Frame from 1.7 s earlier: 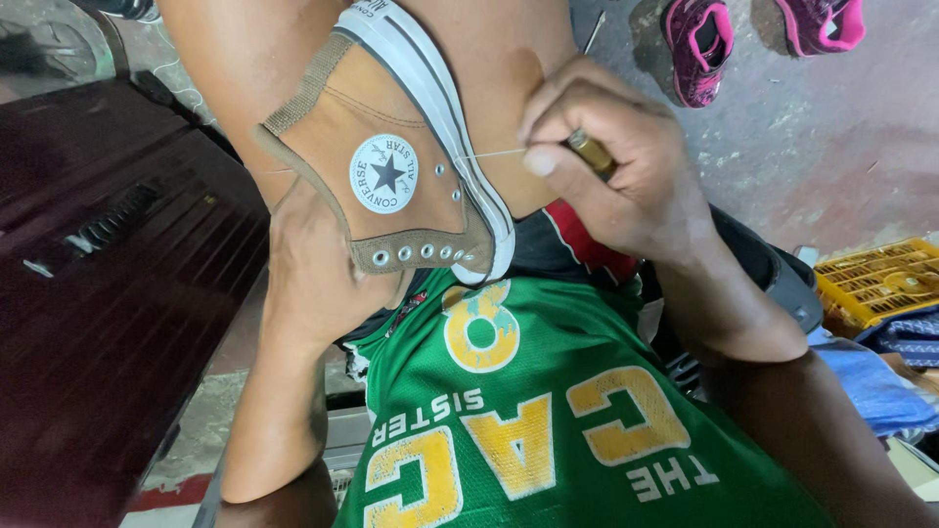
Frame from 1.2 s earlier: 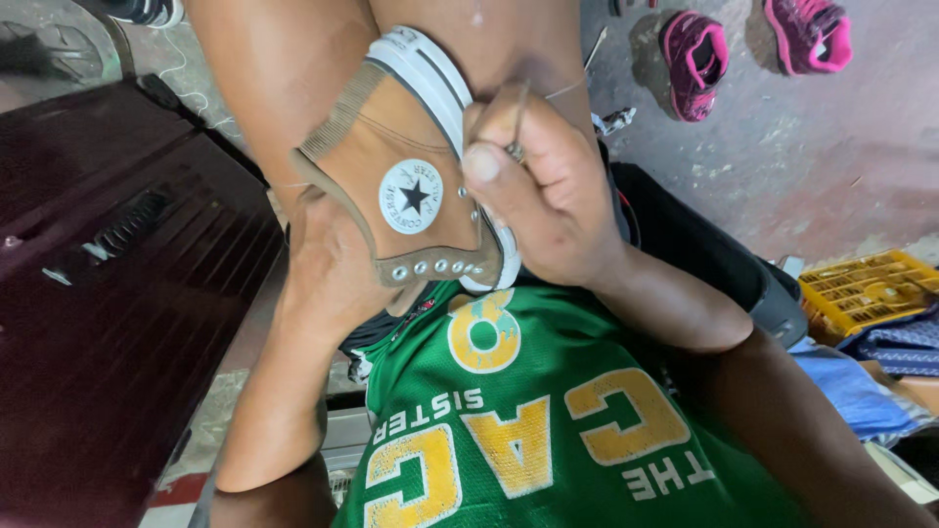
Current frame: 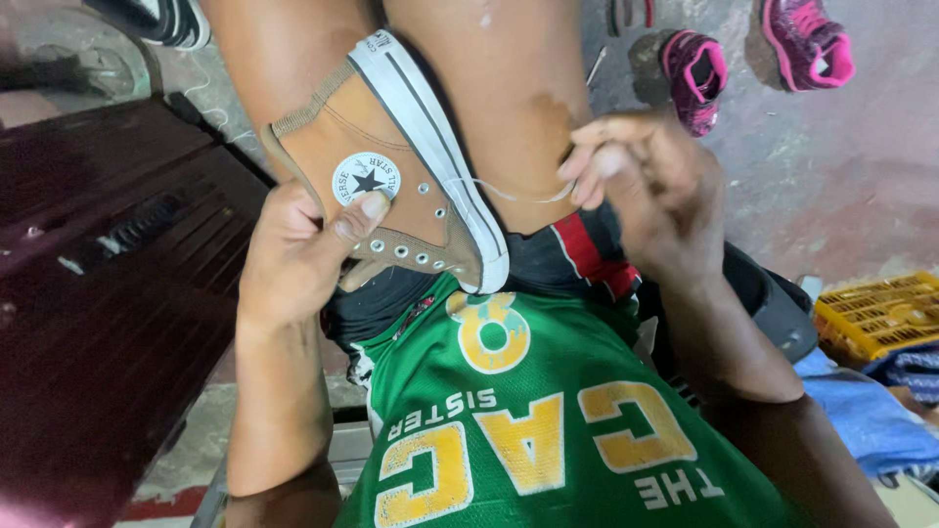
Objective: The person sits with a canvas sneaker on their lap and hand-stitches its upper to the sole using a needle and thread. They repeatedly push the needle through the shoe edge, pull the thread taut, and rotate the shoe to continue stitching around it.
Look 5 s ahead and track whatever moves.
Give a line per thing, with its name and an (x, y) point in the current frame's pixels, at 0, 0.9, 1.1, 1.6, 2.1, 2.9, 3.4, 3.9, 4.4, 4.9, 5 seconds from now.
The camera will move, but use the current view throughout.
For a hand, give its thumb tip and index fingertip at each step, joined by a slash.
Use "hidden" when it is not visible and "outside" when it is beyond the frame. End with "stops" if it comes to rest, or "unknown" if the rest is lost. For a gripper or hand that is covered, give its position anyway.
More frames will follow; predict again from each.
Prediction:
tan high-top canvas sneaker: (396, 173) (391, 183) (392, 180) (393, 179) (404, 174) (398, 175) (401, 188) stops
stitching awl with yellowish handle: (616, 169) (521, 215) (518, 214) (516, 216) hidden hidden (522, 191) (531, 193) (467, 190) (450, 186) (451, 186)
white stitching thread: (514, 195) (535, 144) (535, 144) (535, 144) (535, 144) (535, 144) (294, 225) hidden hidden hidden hidden
left hand: (380, 204)/(391, 209) (368, 214)/(382, 194) (371, 212)/(387, 203) (375, 214)/(391, 194) (398, 209)/(410, 206) (399, 199)/(405, 191) (210, 234)/(241, 241) (354, 220)/(347, 224) (353, 202)/(361, 203) (400, 207)/(396, 220) (400, 217)/(389, 209)
right hand: (606, 148)/(593, 137) (495, 206)/(465, 183) (487, 201)/(456, 178) (494, 203)/(457, 172) (501, 207)/(457, 165) (485, 192)/(448, 165) (494, 196)/(483, 176) (495, 196)/(481, 184) (491, 200)/(481, 189) (484, 199)/(465, 186) (487, 203)/(472, 189)

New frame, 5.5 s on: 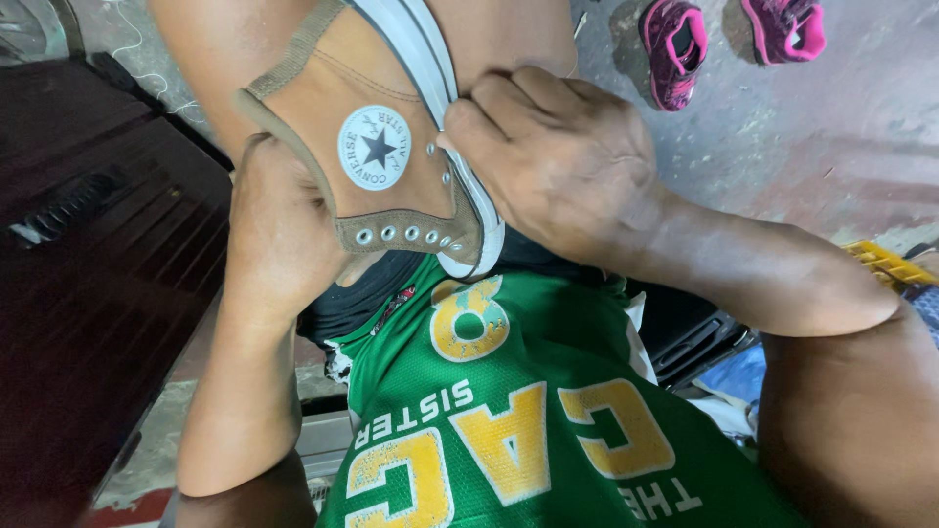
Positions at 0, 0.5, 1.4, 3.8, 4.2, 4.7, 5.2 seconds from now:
tan high-top canvas sneaker: (390, 138) (394, 139) (391, 123) (354, 109) (355, 104) (382, 113) (391, 116)
stitching awl with yellowish handle: (467, 132) (493, 132) (543, 125) hidden (521, 136) (612, 127) (522, 156)
white stitching thread: hidden (268, 164) (483, 106) (501, 89) (480, 100) (520, 120) (492, 131)
left hand: (403, 182)/(376, 166) (245, 172)/(242, 146) (415, 142)/(416, 120) (536, 247)/(417, 21) (533, 239)/(410, 22) (292, 183)/(200, 119) (317, 177)/(291, 198)
right hand: (442, 150)/(462, 130) (521, 148)/(515, 107) (573, 139)/(580, 119) (786, 7)/outside (549, 125)/(545, 81) (627, 124)/(588, 39) (432, 196)/(477, 71)

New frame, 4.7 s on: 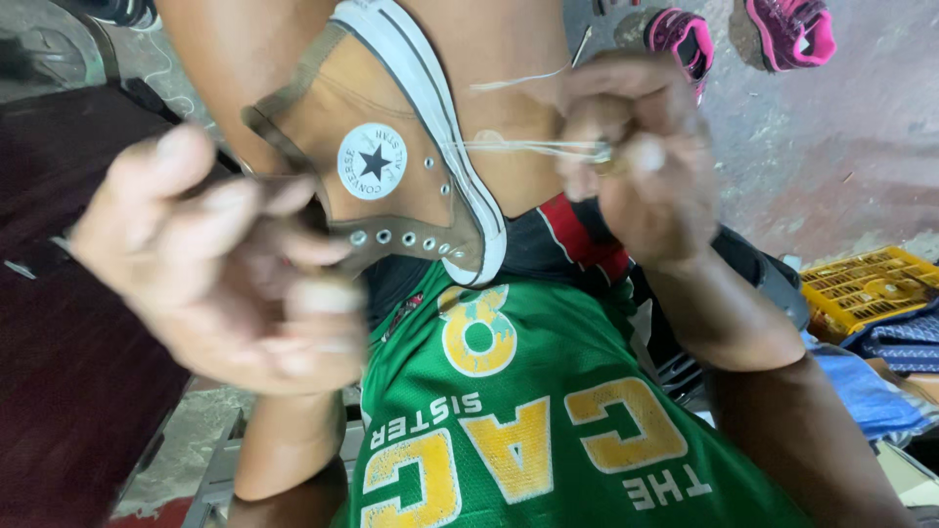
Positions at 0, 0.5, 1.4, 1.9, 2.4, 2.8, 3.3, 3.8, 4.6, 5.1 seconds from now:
tan high-top canvas sneaker: (393, 150) (403, 147) (412, 153) (407, 151) (409, 153) (404, 159) (392, 147) (412, 160) (393, 175) (396, 179)
stitching awl with yellowish handle: (602, 153) (522, 179) (573, 184) (550, 161) (545, 123) (464, 100) (430, 62) (656, 21) (566, 199) (545, 217)
white stitching thread: (521, 145) (492, 156) (483, 149) (486, 154) (467, 155) (523, 9) outside (529, 66) (597, 137) (597, 137)
left hand: (316, 212)/(241, 162) (337, 203)/(315, 222) (414, 206)/(378, 173) (380, 210)/(355, 181) (428, 190)/(396, 150) (424, 185)/(396, 131) (447, 212)/(427, 158) (360, 275)/(386, 192) (352, 188)/(375, 161) (357, 193)/(384, 171)
right hand: (613, 151)/(578, 75) (441, 217)/(479, 106) (517, 222)/(522, 74) (501, 171)/(524, 158) (543, 89)/(537, 119) (404, 88)/(447, 114) (362, 32)/(401, 60) outside (537, 194)/(516, 161) (502, 192)/(468, 161)

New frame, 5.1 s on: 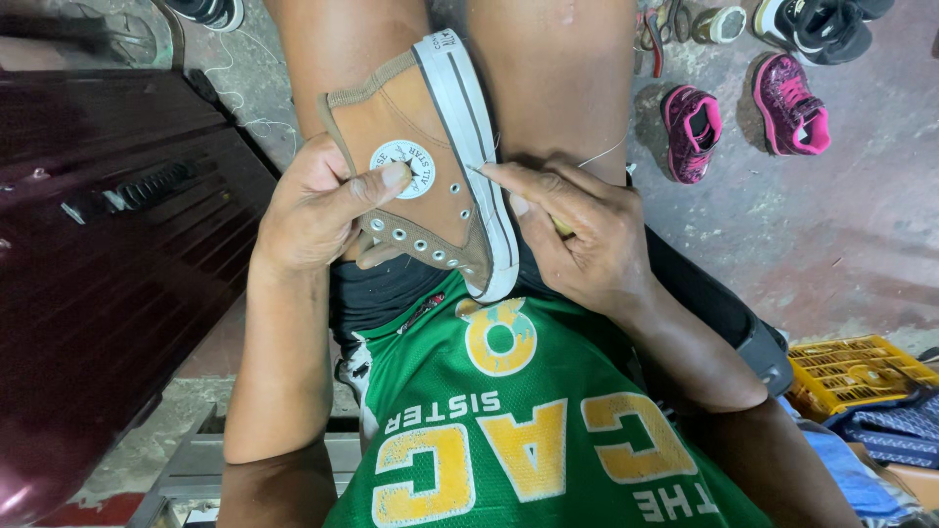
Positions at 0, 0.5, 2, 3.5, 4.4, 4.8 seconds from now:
tan high-top canvas sneaker: (427, 170) (433, 167) (446, 165) (448, 160) (456, 160) (456, 157)
stitching awl with yellowish handle: (552, 217) (556, 215) hidden (494, 148) (516, 150) (527, 151)
white stitching thread: (599, 154) (599, 154) hidden hidden hidden (365, 157)
left hand: (394, 174)/(418, 162) (405, 172)/(426, 173) (395, 162)/(396, 182) (440, 172)/(434, 181) (439, 174)/(435, 167) (368, 164)/(370, 137)
right hand: (518, 192)/(493, 159) (525, 190)/(501, 154) (519, 159)/(524, 153) (522, 170)/(514, 147) (498, 158)/(535, 150) (570, 175)/(560, 144)

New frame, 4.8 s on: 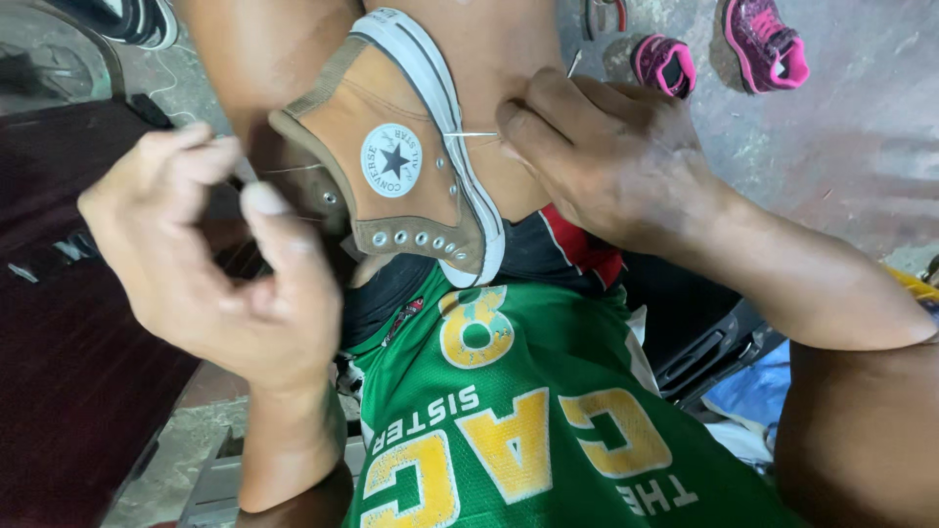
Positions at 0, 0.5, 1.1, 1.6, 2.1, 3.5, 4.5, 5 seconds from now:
tan high-top canvas sneaker: (405, 153) (424, 154) (418, 149) (410, 135) (435, 151) (402, 135) (418, 154) (428, 150)
stitching awl with yellowish handle: (481, 135) (542, 165) (563, 116) (560, 146) (665, 166) hidden (504, 154) (522, 149)
white stitching thread: (293, 172) (466, 143) (508, 134) (515, 159) (560, 163) (505, 104) (323, 161) (480, 121)
left hand: (302, 177)/(298, 147) (450, 153)/(450, 135) (442, 157)/(422, 131) (486, 158)/(490, 122) (430, 159)/(425, 104) (541, 201)/(424, 21) (291, 172)/(265, 236) (334, 192)/(336, 176)
right hand: (531, 154)/(515, 123) (522, 135)/(499, 186) (603, 125)/(593, 102) (588, 162)/(588, 139) (702, 185)/(672, 196) (728, 72)/(725, 42) (433, 201)/(462, 99) (473, 211)/(516, 53)

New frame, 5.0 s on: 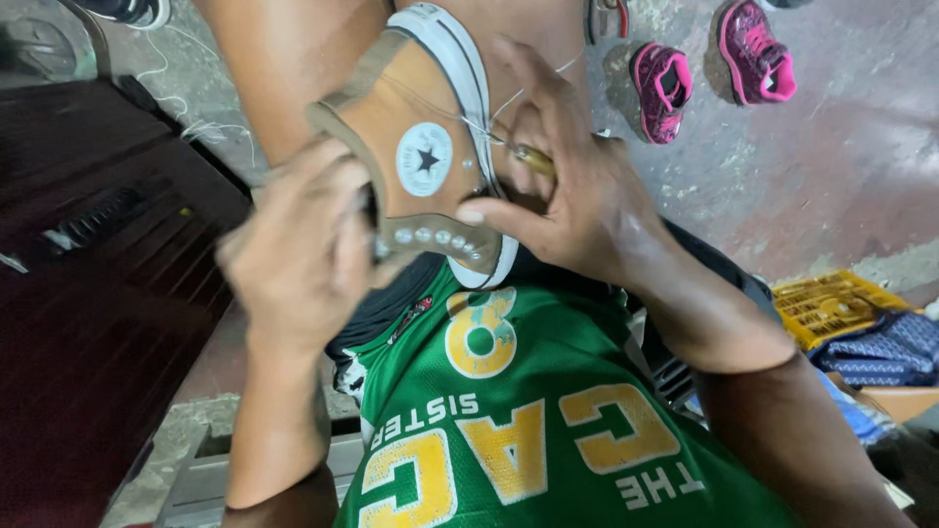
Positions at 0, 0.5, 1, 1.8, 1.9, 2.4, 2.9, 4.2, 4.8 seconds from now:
tan high-top canvas sneaker: (431, 153) (421, 157) (424, 159) (409, 156) (430, 160) (434, 166) (426, 167) (426, 154) (432, 165)
stitching awl with yellowish handle: (525, 154) (531, 155) (573, 150) (461, 108) (513, 83) (540, 142) (561, 189) hidden hidden
white stitching thread: (484, 125) (500, 154) (517, 124) (534, 25) (537, 37) (546, 92) (546, 92) (546, 92) hidden
left hand: (335, 192)/(337, 176) (381, 183)/(351, 208) (446, 194)/(405, 137) (440, 202)/(404, 153) (408, 199)/(388, 170) (421, 183)/(424, 160) (404, 182)/(420, 163) (433, 168)/(440, 137) (348, 190)/(368, 181)
right hand: (474, 214)/(523, 58) (487, 200)/(506, 135) (567, 105)/(560, 120) (414, 64)/(442, 89) (464, 42)/(473, 61) (584, 145)/(563, 121) (517, 166)/(493, 138) (538, 164)/(500, 130) (527, 150)/(522, 129)

